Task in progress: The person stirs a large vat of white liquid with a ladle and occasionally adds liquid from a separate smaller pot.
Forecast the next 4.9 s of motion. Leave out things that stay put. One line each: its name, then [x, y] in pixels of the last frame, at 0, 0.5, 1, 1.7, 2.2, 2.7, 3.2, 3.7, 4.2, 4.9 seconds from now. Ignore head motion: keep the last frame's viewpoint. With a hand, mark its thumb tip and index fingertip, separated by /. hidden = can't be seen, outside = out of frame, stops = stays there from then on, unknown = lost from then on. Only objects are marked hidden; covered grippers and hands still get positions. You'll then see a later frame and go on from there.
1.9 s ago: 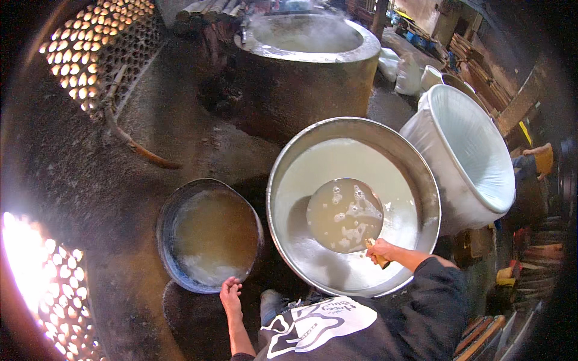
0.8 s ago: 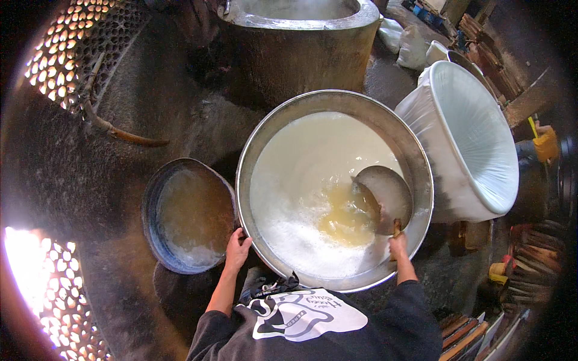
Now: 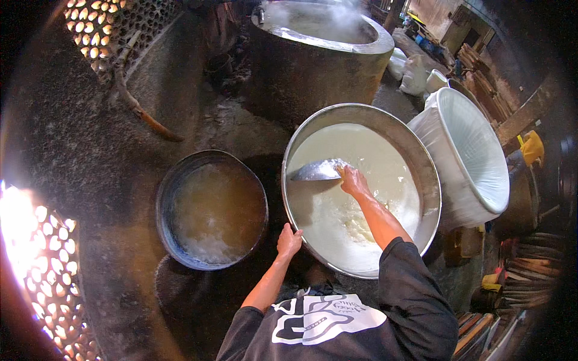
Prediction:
metal ladle with wooden handle: [321, 171] [346, 211] [384, 234] [384, 192] [348, 217] [334, 214] [332, 195] [366, 230] [400, 211] [354, 214]
left hand: [301, 230]/[291, 228] [298, 229]/[289, 226] [288, 225]/[276, 220] [286, 225]/[275, 224] [290, 226]/[281, 223] [297, 228]/[288, 224] [297, 228]/[288, 225] [290, 226]/[281, 224] stops
right hand: [346, 183]/[347, 170] [368, 220]/[370, 212] [408, 246]/[409, 235] [407, 207]/[407, 199] [372, 236]/[374, 228] [372, 233]/[373, 223] [361, 203]/[361, 195] [386, 238]/[386, 230] [431, 225]/[431, 213] [379, 229]/[380, 222]

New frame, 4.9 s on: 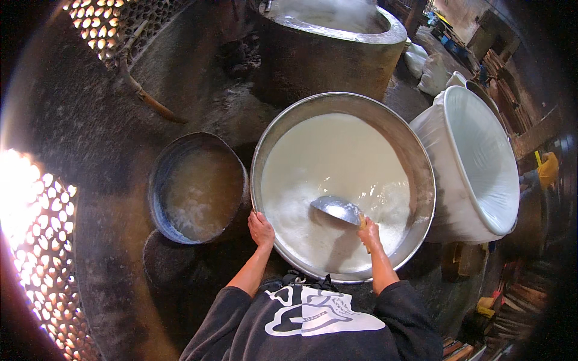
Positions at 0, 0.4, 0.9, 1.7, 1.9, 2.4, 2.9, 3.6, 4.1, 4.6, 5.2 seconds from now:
metal ladle with wooden handle: [337, 209] [310, 223] [303, 164] [353, 235] [365, 241] [379, 187] [332, 214] [306, 176] [325, 207] [361, 242] [381, 189]
right hand: [361, 230]/[364, 222] [335, 250]/[340, 240] [337, 183]/[339, 170] [373, 248]/[374, 239] [395, 256]/[396, 244] [402, 211]/[405, 202] [355, 236]/[359, 228] [345, 200]/[347, 180] [352, 217]/[353, 211] [386, 257]/[388, 248] [402, 213]/[405, 202]

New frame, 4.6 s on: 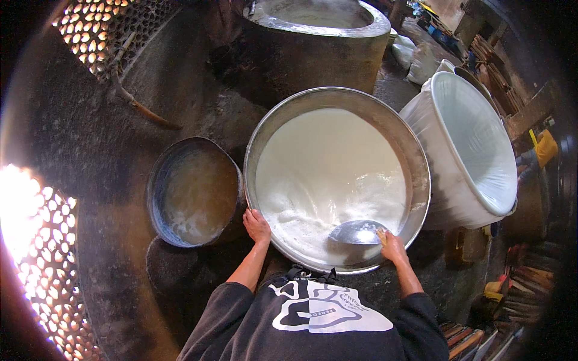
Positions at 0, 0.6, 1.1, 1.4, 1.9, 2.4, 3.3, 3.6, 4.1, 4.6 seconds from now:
metal ladle with wooden handle: [359, 233] [374, 179] [327, 210] [309, 221] [298, 163] [329, 207] [379, 175] [348, 194] [312, 215] [300, 167]
right hand: [385, 247]/[387, 237] [397, 201]/[400, 190] [352, 231]/[355, 223] [338, 244]/[341, 234] [333, 178]/[333, 165] [353, 216]/[354, 210] [400, 202]/[404, 191] [373, 213]/[376, 205] [338, 238]/[342, 228] [339, 188]/[341, 172]

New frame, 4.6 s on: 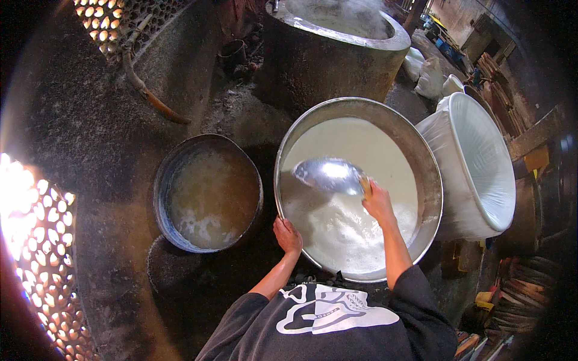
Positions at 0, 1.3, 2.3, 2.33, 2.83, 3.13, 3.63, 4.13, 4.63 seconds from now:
metal ladle with wooden handle: [330, 176] [401, 214] [332, 225] [331, 225] [328, 171] [335, 195] [368, 233] [404, 203] [360, 206]
right hand: [367, 200]/[369, 184] [430, 234]/[432, 223] [358, 249]/[361, 241] [358, 250]/[361, 241] [366, 192]/[365, 180] [364, 205]/[365, 198] [388, 245]/[389, 234] [431, 224]/[434, 211] [384, 225]/[385, 218]

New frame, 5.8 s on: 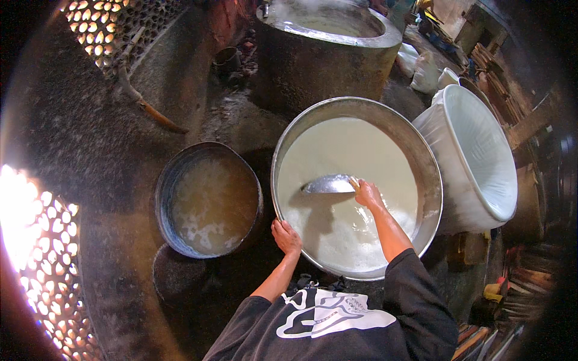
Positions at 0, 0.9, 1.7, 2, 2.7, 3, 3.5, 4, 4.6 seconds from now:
metal ladle with wooden handle: [329, 184] [386, 233] [349, 211] [331, 224] [326, 176] [339, 206] [375, 236] [400, 185] [347, 216]
right hand: [359, 193]/[359, 186] [419, 244]/[419, 233] [375, 229]/[377, 222] [358, 246]/[361, 238] [360, 189]/[352, 174] [365, 213]/[367, 207] [399, 247]/[400, 238] [423, 209]/[426, 199] [372, 234]/[373, 227]

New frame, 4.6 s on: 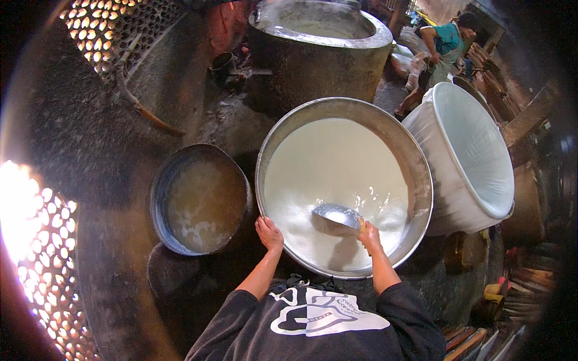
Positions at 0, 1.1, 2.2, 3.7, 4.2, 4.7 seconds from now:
metal ladle with wooden handle: [338, 215] [217, 166] [213, 217] [354, 203] [336, 208] [222, 167]
left hand: [268, 218]/[262, 216] [212, 256]/[213, 252] [180, 300]/[182, 299] [223, 235]/[225, 231] [215, 233]/[216, 229] [188, 263]/[189, 260]
right hand: [362, 233]/[364, 227] [237, 215]/[245, 213] [228, 240]/[231, 241] [358, 246]/[361, 245] [318, 245]/[320, 247] [240, 217]/[245, 216]

